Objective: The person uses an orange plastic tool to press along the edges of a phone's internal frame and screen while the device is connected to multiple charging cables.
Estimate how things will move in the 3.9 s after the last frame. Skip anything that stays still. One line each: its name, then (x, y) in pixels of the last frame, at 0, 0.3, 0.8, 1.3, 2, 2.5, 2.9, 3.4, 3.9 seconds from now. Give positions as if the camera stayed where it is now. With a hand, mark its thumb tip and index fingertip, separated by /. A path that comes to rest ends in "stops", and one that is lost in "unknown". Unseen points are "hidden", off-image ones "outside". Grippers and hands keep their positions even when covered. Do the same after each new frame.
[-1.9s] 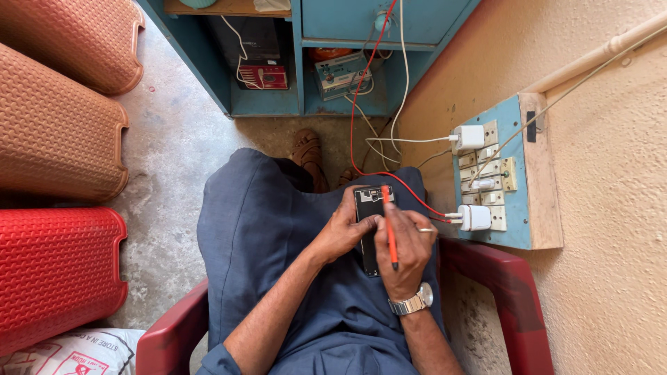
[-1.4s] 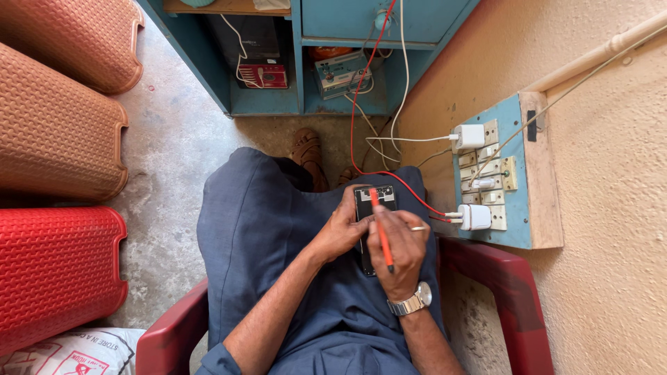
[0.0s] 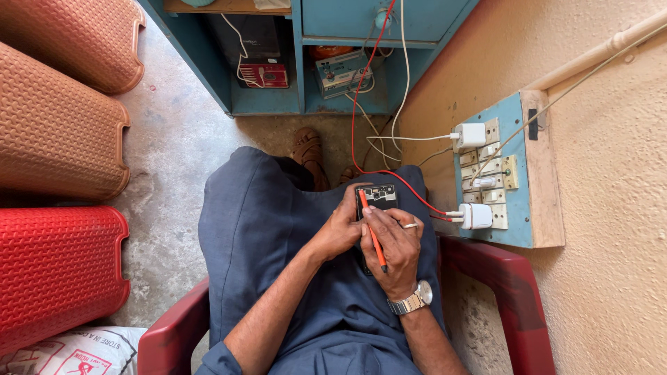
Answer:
orange plastic pry tool: (373, 229) (391, 227) (400, 222) (403, 221) (397, 215) stops
left hand: (374, 219)/(371, 191) (377, 211)/(371, 187) (374, 180)/(364, 187) (361, 186)/(368, 185) (380, 178)/(373, 181) (372, 185)/(376, 183) (381, 184)/(377, 183) (374, 183)/(374, 183) (342, 174)/(351, 172)
right hand: (363, 225)/(367, 207) (383, 219)/(387, 204) (394, 216)/(402, 199) (396, 214)/(406, 196) (387, 210)/(395, 193) stops

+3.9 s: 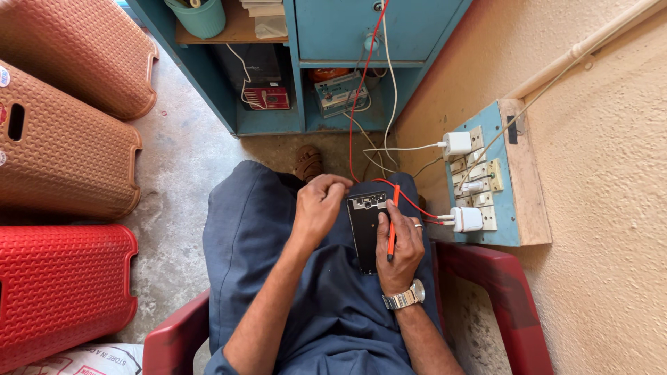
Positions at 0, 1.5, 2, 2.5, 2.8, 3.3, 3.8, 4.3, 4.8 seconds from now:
black smartphone with exposed internal frame: (369, 233) (370, 233) (368, 234) (376, 232) (382, 230) (377, 233) (377, 228) stops
orange plastic pry tool: (393, 223) (395, 223) (393, 223) (400, 221) (411, 219) (432, 217) (423, 217) (374, 248) (370, 247)
left hand: (338, 183)/(347, 182) (357, 194)/(355, 192) (385, 191)/(376, 189) (338, 199)/(350, 178) (371, 225)/(377, 219) (361, 234)/(362, 207) (353, 230)/(353, 213) stops
right hand: (382, 215)/(389, 201) (385, 215)/(391, 201) (384, 217)/(391, 201) (389, 213)/(398, 199) (398, 211)/(410, 195) (416, 212)/(429, 196) (408, 216)/(421, 197) (368, 244)/(367, 225) (361, 243)/(360, 225)

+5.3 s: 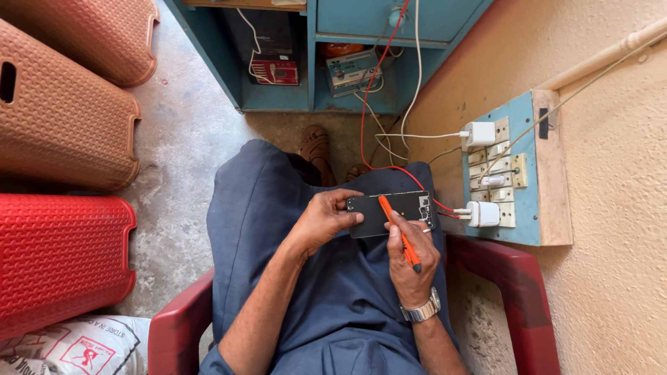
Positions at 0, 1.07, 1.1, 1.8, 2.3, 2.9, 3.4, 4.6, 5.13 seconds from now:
orange plastic pry tool: (399, 233) (379, 237) (379, 237) (381, 236) (380, 238) (381, 237) (412, 231) (427, 226) (364, 239)
right hand: (393, 227)/(394, 211) (371, 234)/(373, 215) (372, 234)/(373, 215) (374, 233)/(376, 215) (372, 234)/(374, 216) (376, 233)/(376, 217) (407, 226)/(409, 211) (421, 220)/(428, 205) (357, 235)/(358, 218)

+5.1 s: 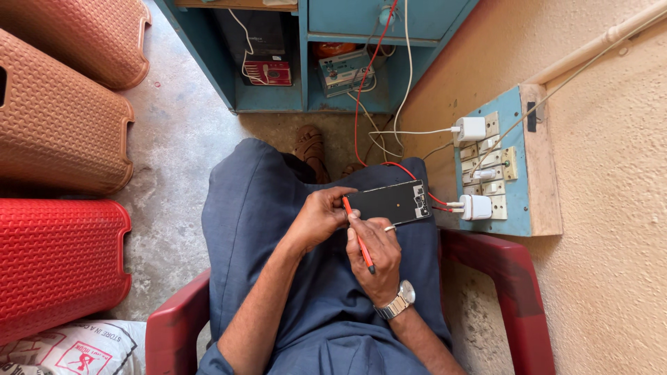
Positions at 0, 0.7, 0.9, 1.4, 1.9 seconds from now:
orange plastic pry tool: (359, 233) (435, 215) (425, 216) (364, 230) (371, 229)
right hand: (352, 230)/(352, 213) (430, 209)/(434, 195) (421, 210)/(425, 197) (357, 225)/(355, 210) (364, 223)/(365, 209)

